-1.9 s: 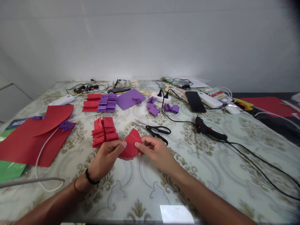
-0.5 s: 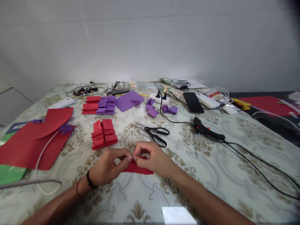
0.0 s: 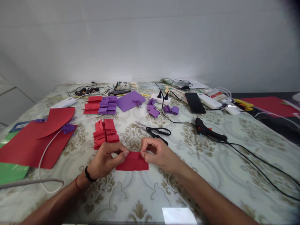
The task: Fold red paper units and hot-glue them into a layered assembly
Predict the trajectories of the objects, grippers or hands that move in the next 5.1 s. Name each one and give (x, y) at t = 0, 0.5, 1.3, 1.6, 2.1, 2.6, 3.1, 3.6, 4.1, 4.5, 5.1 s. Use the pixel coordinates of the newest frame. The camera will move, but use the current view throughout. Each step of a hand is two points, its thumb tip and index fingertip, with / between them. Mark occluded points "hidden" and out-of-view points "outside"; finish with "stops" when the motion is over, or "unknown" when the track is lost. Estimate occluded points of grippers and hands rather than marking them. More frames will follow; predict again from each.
small folded red paper: (133, 161) (132, 157) (131, 171) (127, 165) (130, 152) (134, 163) (139, 161) (134, 158) stops
left hand: (127, 151)/(126, 158) (133, 155)/(132, 156) (132, 158)/(134, 164) (129, 153)/(131, 159) (126, 144)/(128, 146) (128, 149)/(131, 149) (128, 155)/(131, 155) (130, 151)/(133, 151) (129, 150)/(132, 153) (128, 149)/(129, 154) (131, 153)/(135, 151)
right hand: (141, 156)/(146, 155) (135, 148)/(137, 149) (135, 159)/(136, 159) (138, 155)/(139, 156) (134, 147)/(136, 145) (137, 150)/(131, 149) (134, 148)/(135, 146) (135, 149)/(135, 149) (134, 149)/(134, 151) (135, 148)/(135, 150) (134, 149)/(134, 153)

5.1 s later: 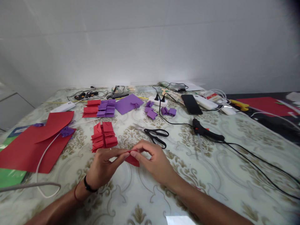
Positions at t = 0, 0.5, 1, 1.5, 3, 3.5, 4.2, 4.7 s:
small folded red paper: (132, 159) (130, 152) (130, 153) (129, 151) (132, 161) (125, 148) (129, 146) (129, 145)
left hand: (128, 155)/(132, 153) (125, 149)/(128, 148) (126, 150)/(130, 151) (122, 146)/(127, 151) (129, 154)/(133, 153) (122, 142)/(121, 139) (127, 151)/(129, 147) (130, 156)/(131, 146)
right hand: (131, 151)/(132, 155) (134, 149)/(136, 149) (133, 149)/(135, 149) (134, 149)/(137, 151) (132, 150)/(133, 157) (133, 156)/(123, 152) (128, 153)/(128, 156) (132, 149)/(135, 147)

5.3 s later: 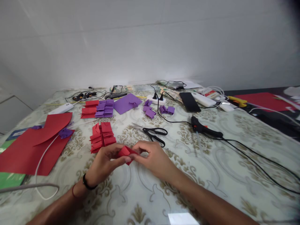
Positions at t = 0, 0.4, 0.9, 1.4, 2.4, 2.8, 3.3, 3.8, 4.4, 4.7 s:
small folded red paper: (126, 154) (125, 153) (126, 153) (126, 158) (128, 155) (126, 152) (125, 149) (126, 153) (127, 159) (126, 165)
left hand: (130, 157)/(128, 152) (125, 151)/(123, 153) (125, 151)/(125, 148) (126, 152)/(127, 151) (126, 150)/(125, 155) (123, 147)/(122, 150) (121, 145)/(119, 147) (122, 147)/(122, 151) (125, 152)/(126, 158) (126, 154)/(126, 161)
right hand: (130, 155)/(133, 158) (128, 153)/(131, 156) (128, 152)/(131, 151) (129, 151)/(131, 153) (129, 150)/(129, 154) (130, 148)/(128, 148) (132, 145)/(129, 152) (130, 149)/(129, 156) (129, 152)/(130, 160) (130, 156)/(132, 164)

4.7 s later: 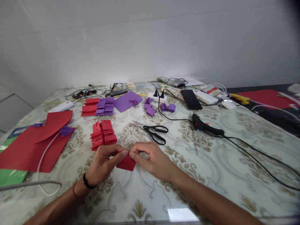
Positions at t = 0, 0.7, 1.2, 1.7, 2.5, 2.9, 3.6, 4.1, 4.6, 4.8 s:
small folded red paper: (127, 162) (130, 160) (127, 144) (127, 144) (127, 139) (127, 141) (129, 147) (130, 146) (128, 151) (126, 151)
left hand: (127, 152)/(127, 159) (130, 154)/(127, 164) (128, 149)/(120, 139) (125, 151)/(123, 146) (124, 147)/(128, 143) (125, 148)/(126, 146) (121, 149)/(124, 151) (126, 151)/(125, 149) (126, 151)/(127, 148) (118, 149)/(125, 150)
right hand: (131, 154)/(133, 161) (131, 149)/(133, 157) (132, 144)/(135, 140) (132, 144)/(136, 143) (135, 141)/(138, 140) (133, 145)/(135, 142) (138, 148)/(133, 151) (131, 148)/(131, 149) (134, 149)/(134, 142) (139, 143)/(136, 141)

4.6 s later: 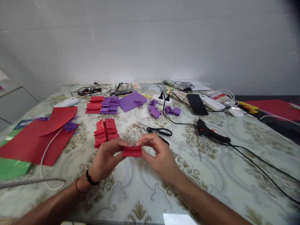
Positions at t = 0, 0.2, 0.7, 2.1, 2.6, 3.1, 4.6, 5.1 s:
left hand: (130, 151)/(131, 147) (122, 148)/(129, 150) (124, 152)/(131, 147) (129, 147)/(122, 141) (132, 149)/(116, 158) (132, 150)/(130, 157) (133, 150)/(128, 159) (132, 150)/(131, 156)
right hand: (138, 149)/(139, 142) (144, 144)/(140, 141) (138, 144)/(137, 146) (135, 146)/(142, 142) (133, 148)/(136, 153) (134, 149)/(138, 157) (135, 147)/(144, 157) (133, 147)/(143, 157)

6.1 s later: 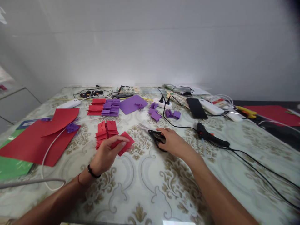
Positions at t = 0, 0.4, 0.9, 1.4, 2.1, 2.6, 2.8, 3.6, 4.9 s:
black-handled scissors: (153, 134) (148, 130) (144, 142) (141, 144) (142, 144) (141, 144) (141, 143) (142, 143) (146, 132)
left hand: (127, 142)/(127, 141) (127, 139)/(128, 138) (125, 140)/(125, 136) (126, 140)/(126, 136) (126, 140)/(125, 136) (126, 139)/(125, 135) (125, 139)/(124, 135) (125, 139)/(125, 137) (124, 140)/(122, 127)
right hand: (161, 144)/(155, 131) (149, 140)/(146, 130) (143, 155)/(141, 146) (141, 157)/(138, 148) (141, 157)/(139, 149) (140, 156)/(139, 150) (140, 155)/(139, 148) (141, 156)/(140, 146) (149, 139)/(146, 132)

